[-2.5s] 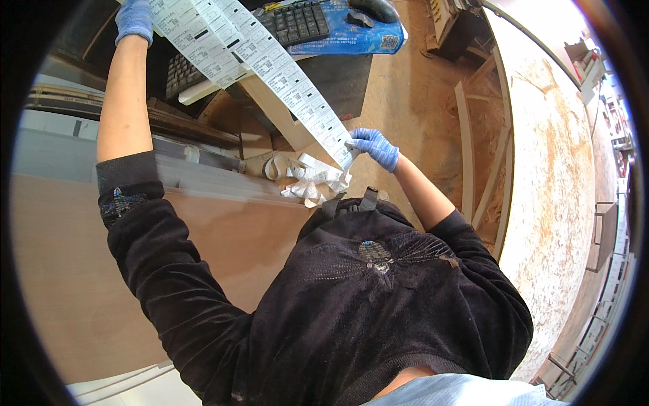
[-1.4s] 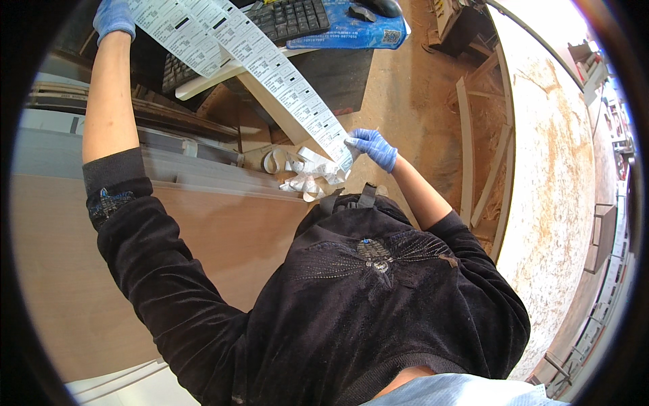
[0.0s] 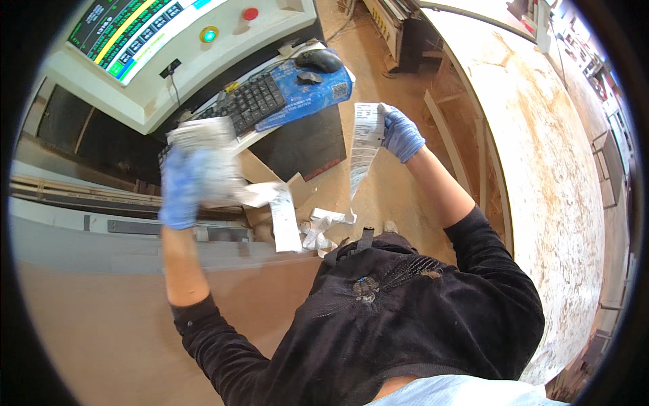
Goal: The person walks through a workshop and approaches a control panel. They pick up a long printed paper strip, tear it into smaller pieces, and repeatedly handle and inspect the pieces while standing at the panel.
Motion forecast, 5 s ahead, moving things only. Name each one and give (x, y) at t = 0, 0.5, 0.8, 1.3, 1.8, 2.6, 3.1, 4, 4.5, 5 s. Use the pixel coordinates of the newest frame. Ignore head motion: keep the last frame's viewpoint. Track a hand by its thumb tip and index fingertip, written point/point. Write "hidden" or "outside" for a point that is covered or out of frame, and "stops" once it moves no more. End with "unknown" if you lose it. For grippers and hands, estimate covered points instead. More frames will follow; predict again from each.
long printed label strip: (365, 142) (302, 165) (261, 146) (244, 152) (250, 157) (251, 137) (256, 128) (278, 130) (348, 136) (287, 146)
bunch of torn label strips: (215, 162) (268, 138) (202, 127) (176, 183) (170, 161) (198, 142) (201, 133) (218, 145) (244, 157) (250, 134)
left hand: (195, 154)/(196, 140) (267, 112)/(268, 100) (142, 62)/(160, 46) (77, 120)/(95, 101) (86, 113)/(99, 99) (137, 85)/(145, 78) (154, 81)/(163, 79) (162, 122)/(163, 114) (232, 146)/(232, 128) (220, 89)/(228, 78)
right hand: (379, 107)/(369, 109) (317, 99)/(299, 88) (284, 179)/(277, 173) (320, 168)/(318, 171) (323, 175)/(322, 175) (294, 166)/(290, 162) (303, 144)/(296, 153) (314, 128)/(312, 134) (352, 87)/(347, 88) (288, 133)/(279, 119)

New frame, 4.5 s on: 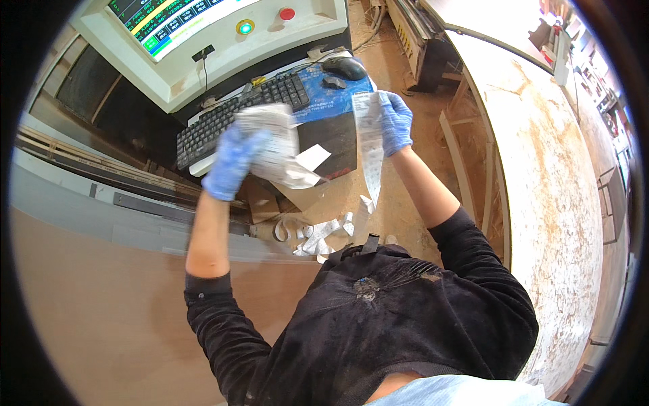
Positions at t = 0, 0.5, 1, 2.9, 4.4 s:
long printed label strip: (369, 142) (315, 139) (273, 145) (283, 158) (362, 183)
bunch of torn label strips: (272, 144) (283, 122) (192, 132) (199, 136) (150, 183)
left hand: (263, 131)/(264, 116) (263, 76)/(271, 68) (116, 40)/(137, 24) (111, 40)/(132, 27) (90, 199)/(98, 187)
right hand: (379, 97)/(374, 97) (317, 129)/(310, 114) (320, 182)/(318, 183) (323, 179)/(320, 179) (380, 139)/(376, 139)

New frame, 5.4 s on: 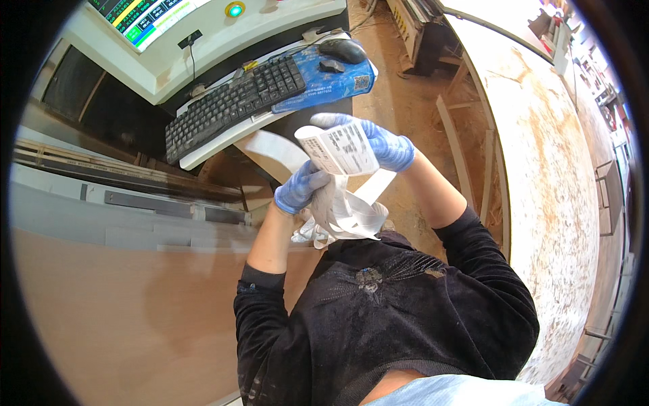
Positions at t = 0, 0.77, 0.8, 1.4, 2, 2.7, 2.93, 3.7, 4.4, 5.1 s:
long printed label strip: (345, 150) (345, 118) (343, 118) (303, 127) (284, 128) (286, 124) (280, 118) (284, 109) (287, 101) (343, 101)
bunch of torn label strips: (340, 208) (318, 168) (317, 169) (243, 106) (206, 113) (209, 104) (208, 101) (219, 104) (222, 113) (283, 127)
left hand: (328, 177)/(340, 157) (295, 137)/(305, 121) (294, 129)/(303, 114) (228, 57)/(230, 44) (160, 28)/(161, 15) (161, 32)/(162, 21) (167, 33)/(169, 21) (180, 45)/(178, 44) (170, 84)/(167, 79) (276, 109)/(271, 86)
right hand: (352, 151)/(318, 121) (352, 130)/(365, 80) (350, 135)/(362, 83) (322, 168)/(312, 154) (324, 170)/(318, 169) (327, 172)/(321, 168) (316, 153)/(310, 144) (320, 125)/(317, 127) (338, 111)/(335, 111) (346, 57)/(340, 55)

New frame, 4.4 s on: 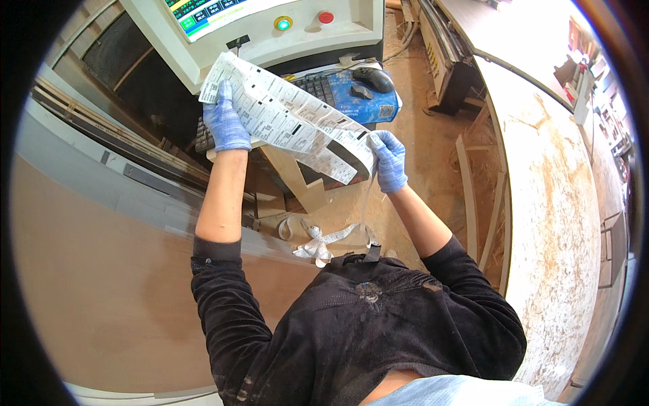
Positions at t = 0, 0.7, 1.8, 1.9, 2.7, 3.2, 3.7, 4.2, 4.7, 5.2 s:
long printed label strip: (330, 122) (379, 131) (323, 137) (321, 137) (318, 142) (311, 148) (309, 148) (311, 144) (308, 139) (308, 133)
bunch of torn label strips: (269, 120) (325, 145) (256, 122) (238, 119) (228, 128) (222, 119) (212, 121) (221, 113) stops
left hand: (226, 82)/(222, 76) (323, 128)/(321, 107) (248, 70)/(254, 56) (225, 59)/(232, 49) (205, 25)/(211, 20) (186, 24)/(192, 19) (168, 34)/(173, 28) (181, 31)/(185, 24) (185, 35)/(188, 29) (184, 61)/(183, 56)
right hand: (371, 139)/(368, 139) (388, 93)/(382, 90) (345, 180)/(338, 175) (348, 175)/(345, 173) (353, 176)/(348, 170) (347, 191)/(342, 186) (346, 191)/(342, 186) (347, 189)/(343, 183) (340, 173)/(336, 168) (354, 154)/(350, 161)

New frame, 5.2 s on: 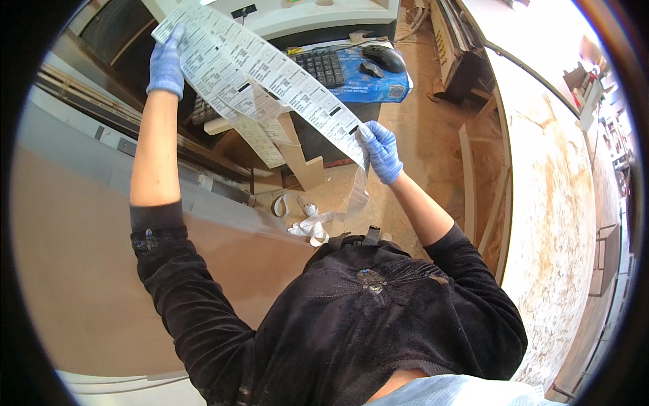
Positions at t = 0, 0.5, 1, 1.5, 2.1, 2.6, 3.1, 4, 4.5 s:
long printed label strip: (314, 105) (390, 167) (439, 132) (380, 140) (308, 142) (318, 105) (316, 108) (311, 105) (309, 100)
bunch of torn label strips: (221, 81) (208, 118) (288, 154) (339, 121) (243, 92) (212, 95) (216, 99) (222, 92) (219, 89)
left hand: (183, 26)/(183, 22) (127, 105)/(135, 94) (266, 126)/(271, 111) (344, 88)/(339, 77) (205, 16)/(207, 3) (168, 30)/(169, 20) (180, 19)/(186, 7) (197, 29)/(201, 22) (196, 29)/(198, 22)
right hand: (361, 130)/(356, 138) (427, 113)/(419, 114) (482, 63)/(476, 59) (382, 77)/(372, 68) (310, 180)/(300, 174) (357, 138)/(356, 135) (363, 145)/(360, 142) (351, 146)/(348, 145) (356, 139)/(353, 140)

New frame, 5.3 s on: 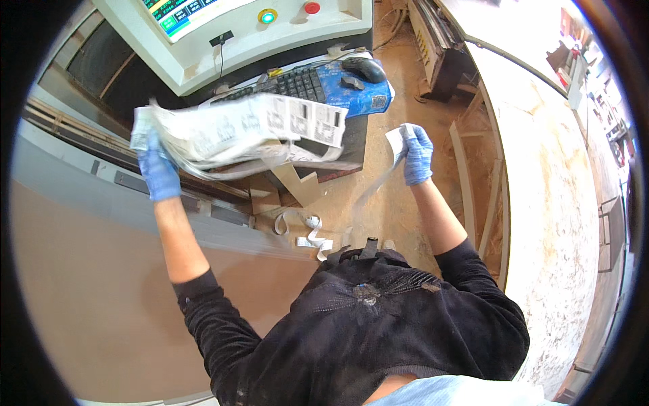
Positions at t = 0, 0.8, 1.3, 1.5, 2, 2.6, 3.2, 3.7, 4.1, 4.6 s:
long printed label strip: (390, 162) (334, 171) (343, 152) (342, 141) (340, 136) (346, 139) (343, 138) (353, 126) stops
bunch of torn label strips: (233, 132) (323, 161) (343, 154) (341, 144) (338, 129) (332, 121) (328, 121) (305, 129) (290, 131) (286, 83)
small black weight: (352, 82) (352, 82) (352, 82) (353, 82) (358, 81) (381, 70) (349, 88) stops
left hand: (152, 129)/(153, 115) (324, 144)/(305, 121) (349, 175)/(343, 160) (340, 157)/(339, 150) (332, 132)/(333, 134) (327, 127)/(330, 137) (324, 131)/(328, 134) (301, 146)/(309, 136) (239, 130)/(240, 119) (198, 134)/(193, 130)
right hand: (405, 128)/(402, 127) (334, 143)/(330, 133) (352, 129)/(349, 121) (350, 95)/(348, 87) (357, 89)/(354, 77) (371, 69)/(377, 66) (345, 114)/(348, 109) (329, 154)/(330, 148) (326, 131)/(326, 124) (335, 59)/(334, 49)

